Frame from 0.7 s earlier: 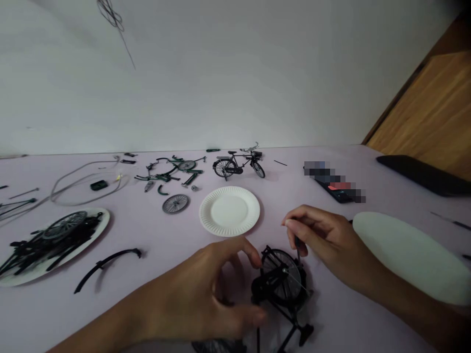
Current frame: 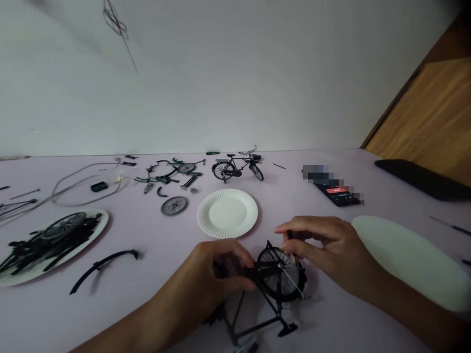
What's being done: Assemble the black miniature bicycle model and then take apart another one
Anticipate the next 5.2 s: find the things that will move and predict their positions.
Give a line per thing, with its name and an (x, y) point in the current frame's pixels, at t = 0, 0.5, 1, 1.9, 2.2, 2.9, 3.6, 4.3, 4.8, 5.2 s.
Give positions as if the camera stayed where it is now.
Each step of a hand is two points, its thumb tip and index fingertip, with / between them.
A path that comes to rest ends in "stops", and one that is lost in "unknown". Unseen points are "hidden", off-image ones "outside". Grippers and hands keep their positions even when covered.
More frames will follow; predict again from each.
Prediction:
black miniature bicycle: (258, 292) (259, 294) (251, 297) (271, 303) (269, 304) (270, 307) (270, 303) (273, 300) (272, 314) (269, 313)
small black screwdriver: (290, 240) (291, 249) (293, 244) (282, 259) (282, 264) (283, 265) (281, 264) hidden hidden (272, 266)
silver miniature handlebar: (243, 347) hidden hidden hidden hidden outside hidden hidden hidden hidden
left hand: (259, 283)/(252, 272) (262, 287)/(256, 270) (244, 286)/(253, 266) (261, 279)/(259, 274) (261, 277)/(259, 274) (263, 281)/(260, 275) (260, 276)/(259, 276) (265, 285)/(263, 282) (265, 290)/(260, 292) (268, 300)/(260, 288)
right hand: (279, 243)/(274, 237) (279, 251)/(273, 245) (288, 239)/(283, 234) (273, 269)/(263, 257) (274, 274)/(265, 260) (269, 275)/(268, 266) (271, 267)/(259, 258) (275, 281)/(253, 251) (266, 278)/(243, 263) (258, 277)/(250, 267)

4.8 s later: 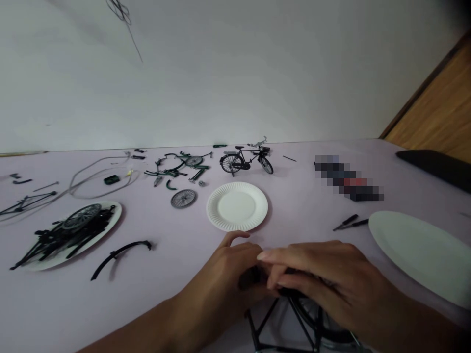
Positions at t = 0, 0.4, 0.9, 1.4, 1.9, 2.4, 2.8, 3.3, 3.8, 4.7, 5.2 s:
black miniature bicycle: (287, 312) (283, 310) (286, 310) (288, 309) (288, 308) (290, 312) (274, 268) (254, 249) (251, 228) (269, 230) (276, 221)
small black screwdriver: hidden (288, 263) (279, 256) (280, 252) (280, 250) (282, 253) (329, 214) (316, 241) (318, 230) (327, 232) (339, 219)
silver miniature handlebar: hidden hidden outside outside outside outside (258, 316) (214, 252) (228, 204) (237, 209) (252, 195)
left hand: (277, 286)/(273, 287) (281, 296)/(273, 283) (283, 294)/(274, 278) (283, 293)/(276, 282) (283, 291)/(272, 282) (281, 286)/(274, 277) (266, 255)/(260, 251) (251, 241)/(250, 245) (225, 201)/(250, 218) (250, 226)/(253, 215) (230, 236)/(236, 216)
right hand: (281, 276)/(258, 259) (273, 273)/(264, 263) (275, 258)/(260, 252) (275, 259)/(274, 264) (274, 254)/(288, 272) (273, 255)/(293, 269) (312, 217)/(301, 221) (286, 259)/(283, 247) (286, 238)/(283, 236) (306, 247)/(310, 251) (316, 235)/(328, 240)

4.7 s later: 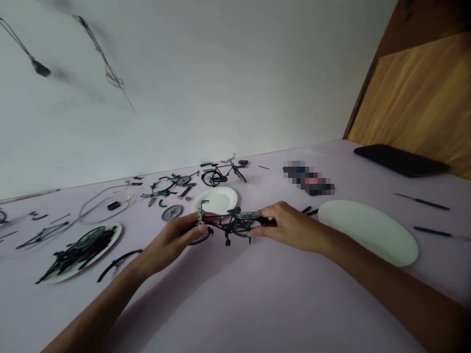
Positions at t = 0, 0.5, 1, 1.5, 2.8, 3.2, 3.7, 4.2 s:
black miniature bicycle: (227, 225) (234, 218) (234, 233) (223, 252) (215, 219) (222, 216) (230, 220) (228, 222)
small black screwdriver: (269, 221) (279, 210) hidden hidden hidden hidden hidden hidden
small round paper plate: (215, 202) (215, 202) (215, 202) (215, 237) (220, 246) stops
silver miniature handlebar: (201, 212) (213, 200) (213, 209) (228, 201) (234, 196) (237, 193) (241, 190) (244, 195)
left hand: (209, 222)/(219, 216) (192, 230)/(204, 218) (205, 221)/(219, 216) (224, 232)/(245, 202) (194, 193)/(198, 200) (195, 195)/(204, 200) (213, 212)/(215, 210) (208, 206)/(213, 204)
right hand: (251, 233)/(261, 237) (261, 224)/(276, 228) (264, 234)/(280, 240) (257, 250)/(268, 252) (250, 200)/(244, 217) (242, 227)/(248, 227) (252, 214)/(259, 216) (249, 221)/(251, 213)

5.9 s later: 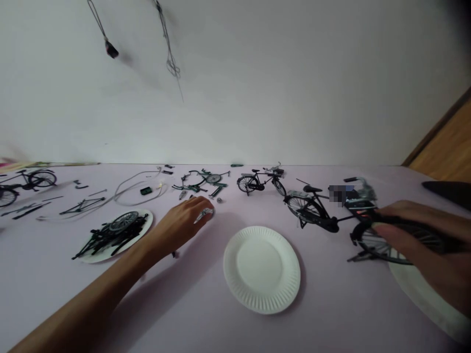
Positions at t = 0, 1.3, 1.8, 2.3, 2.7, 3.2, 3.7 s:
black miniature bicycle: (342, 221) (434, 183) (317, 253) (281, 287) (276, 281) (278, 295) (278, 295)
small black screwdriver: hidden hidden hidden (342, 290) (333, 280) (330, 296) (328, 292)
small round paper plate: (261, 268) (321, 311) (310, 283) stops
silver miniature handlebar: (364, 190) (469, 139) (328, 217) (282, 251) (281, 244) (280, 270) (287, 263)
left hand: (210, 212)/(214, 209) outside (164, 258)/(165, 250) (272, 257)/(284, 233) (279, 249)/(288, 233) (290, 283)/(291, 248) (281, 274)/(283, 235)
right hand: (372, 225)/(374, 213) (464, 182)/(466, 170) (343, 258)/(339, 240) (304, 289)/(295, 271) (300, 277)/(291, 262) (296, 292)/(289, 287) (294, 286)/(292, 281)

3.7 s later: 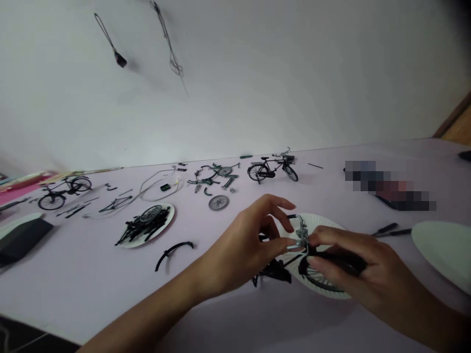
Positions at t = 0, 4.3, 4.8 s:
black miniature bicycle: (293, 263) (292, 250) (295, 245)
small black screwdriver: (341, 259) (342, 242) (342, 240)
silver miniature handlebar: (300, 235) (320, 225) (319, 222)
left hand: (295, 244)/(295, 211) (227, 176)/(228, 172) (276, 159)/(277, 156)
right hand: (308, 256)/(305, 251) (317, 238)/(324, 247) unknown

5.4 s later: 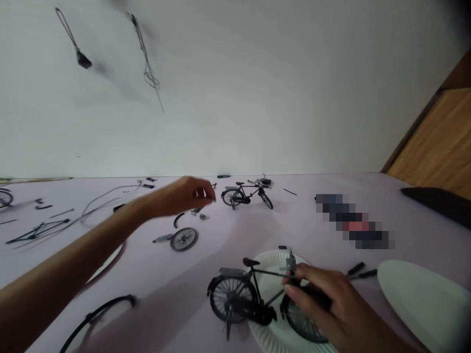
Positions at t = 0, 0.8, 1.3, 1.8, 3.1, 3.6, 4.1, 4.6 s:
black miniature bicycle: (266, 299) (263, 338) outside outside (255, 333) (258, 328) (255, 320) (255, 329)
small black screwdriver: (313, 291) (307, 300) (305, 309) (309, 313) (311, 321) (311, 313) (309, 307) (310, 314)
silver miniature handlebar: (290, 262) (283, 274) (278, 276) (282, 279) hidden hidden hidden hidden
left hand: (210, 202)/(212, 202) (280, 288)/(292, 288) (279, 291)/(275, 281) (282, 290)/(276, 282) (225, 260)/(225, 262) (282, 266)/(300, 262) (301, 287)/(288, 272) (293, 288)/(292, 275)
right hand: (289, 286)/(287, 292) (282, 301)/(288, 322) (278, 301)/(298, 327) (280, 307)/(305, 337) (279, 324)/(294, 338) (282, 316)/(281, 319) (280, 306)/(277, 310) (277, 307)/(287, 326)

